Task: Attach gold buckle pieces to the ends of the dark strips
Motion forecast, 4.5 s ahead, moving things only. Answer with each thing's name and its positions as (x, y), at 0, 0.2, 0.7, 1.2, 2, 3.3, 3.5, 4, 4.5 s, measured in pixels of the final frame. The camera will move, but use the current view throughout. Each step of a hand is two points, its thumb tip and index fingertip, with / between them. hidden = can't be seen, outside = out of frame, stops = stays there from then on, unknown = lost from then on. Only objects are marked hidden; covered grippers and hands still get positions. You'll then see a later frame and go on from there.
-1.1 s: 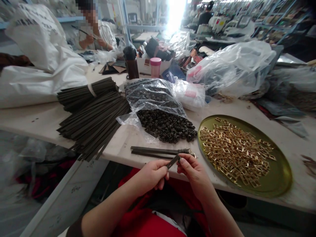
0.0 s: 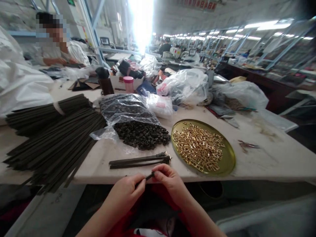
dark strip: (147, 178) (146, 177) (147, 173) (149, 172) (138, 158) (132, 167) (136, 167) (140, 172) (141, 182)
gold buckle: hidden hidden hidden hidden (147, 161) (139, 171) (139, 171) (141, 176) (142, 179)
left hand: (146, 181)/(148, 189) (147, 182)/(150, 188) (142, 174)/(144, 164) (146, 176)/(147, 187) (143, 158)/(143, 164) (139, 167)/(137, 174) (139, 169)/(140, 176) (142, 174)/(144, 181) (145, 179)/(144, 186)
right hand: (153, 173)/(152, 173) (149, 177)/(149, 174) (147, 174)/(148, 172) (185, 142)/(186, 141) (147, 157)/(150, 163) (142, 172)/(142, 170) (143, 172)/(142, 168) (144, 172)/(143, 171) (141, 174)/(139, 175)

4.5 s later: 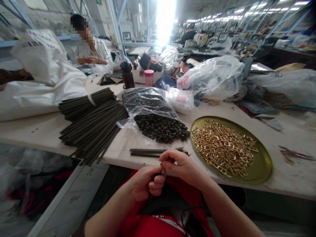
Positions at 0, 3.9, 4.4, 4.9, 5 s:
dark strip: (161, 170) hidden hidden (168, 151) (168, 148)
gold buckle: (162, 167) hidden hidden (164, 155) (163, 153)

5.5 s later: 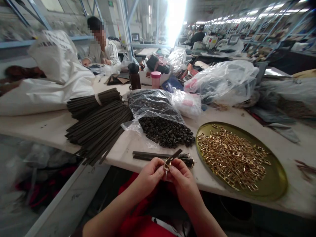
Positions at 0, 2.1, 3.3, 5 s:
left hand: (167, 166)/(167, 170) (166, 171)/(167, 178) (163, 170)/(162, 177) unknown
right hand: (170, 166)/(169, 162) (168, 171)/(166, 166) (165, 168)/(165, 170) unknown

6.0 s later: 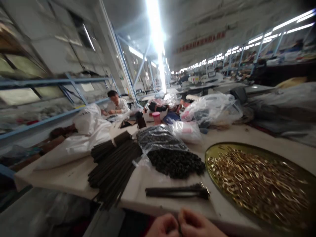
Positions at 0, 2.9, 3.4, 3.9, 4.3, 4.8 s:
dark strip: (179, 228) (172, 203) (176, 204) (175, 200) (176, 198) (176, 208)
gold buckle: hidden hidden (175, 203) (175, 197) (179, 197) (176, 201)
left hand: (182, 226)/(181, 230) (172, 202)/(174, 200) (173, 208)/(177, 205) (172, 201)/(177, 199) (175, 205)/(179, 201) (175, 206)/(175, 196)
right hand: (176, 219)/(183, 225) (175, 206)/(172, 194) (177, 211)/(174, 196) (177, 197)/(173, 196) (180, 190)/(179, 196) (175, 199)/(177, 204)

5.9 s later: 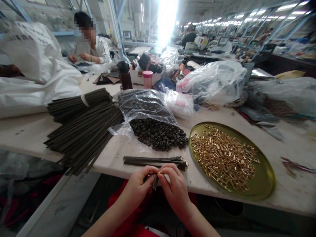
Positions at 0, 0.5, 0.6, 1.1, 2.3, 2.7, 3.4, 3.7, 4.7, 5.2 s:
dark strip: (156, 182) (157, 177) (157, 178) (150, 178) (152, 170) (151, 174) (155, 181) (154, 185) (156, 188) (155, 188)
gold buckle: (158, 171) (159, 169) (159, 173) (153, 177) (155, 169) (155, 174) (156, 177) (157, 176) (168, 181) (167, 184)
small dark loop: hidden hidden hidden (183, 146) (158, 170) (158, 174) (155, 179) (155, 182) (159, 187) (158, 188)
left hand: (157, 176)/(159, 174) (159, 172)/(159, 173) (158, 173)/(158, 174) (154, 178)/(153, 179) (152, 171)/(153, 174) (151, 176)/(154, 178) (155, 176)/(153, 173) (157, 176)/(151, 180) (156, 196)/(159, 183) (157, 191)/(159, 188)
right hand: (161, 175)/(159, 178) (164, 169)/(165, 168) (175, 160)/(175, 159) (184, 148)/(185, 149) (162, 170)/(156, 167) (158, 179)/(155, 170) (154, 178)/(153, 175) (156, 186)/(155, 179) (160, 182)/(160, 179) (161, 184)/(160, 184)

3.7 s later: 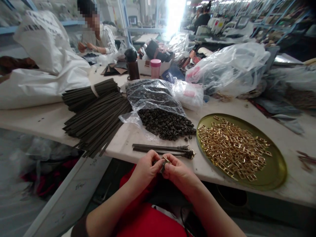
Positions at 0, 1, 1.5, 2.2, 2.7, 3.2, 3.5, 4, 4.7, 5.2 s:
dark strip: (162, 167) (164, 170) (164, 170) (166, 177) (166, 171) (164, 173) (163, 176) (162, 168) (168, 176) (165, 173)
gold buckle: (166, 159) (175, 164) (175, 167) (178, 177) (175, 171) (172, 174) (168, 176) (167, 167) (173, 173) (172, 171)
small dark loop: (163, 164) (167, 169) (166, 170) (168, 177) (169, 171) (168, 174) (165, 176) (164, 168) (170, 176) (168, 173)
left hand: (165, 159)/(159, 163) (164, 175)/(167, 165) (165, 172)/(167, 170) (166, 178)/(164, 188) (166, 173)/(162, 183) (164, 177)/(165, 182) (163, 179)/(163, 188) (161, 172)/(156, 182) (168, 178)/(165, 189) (166, 175)/(167, 182)
right hand: (165, 166)/(164, 162) (168, 164)/(168, 162) (169, 166)/(168, 167) (172, 176)/(170, 176) (181, 169)/(170, 166) (174, 172)/(169, 170) (171, 173)/(163, 172) (170, 165)/(162, 161) (175, 172)/(173, 173) (174, 170)/(171, 168)

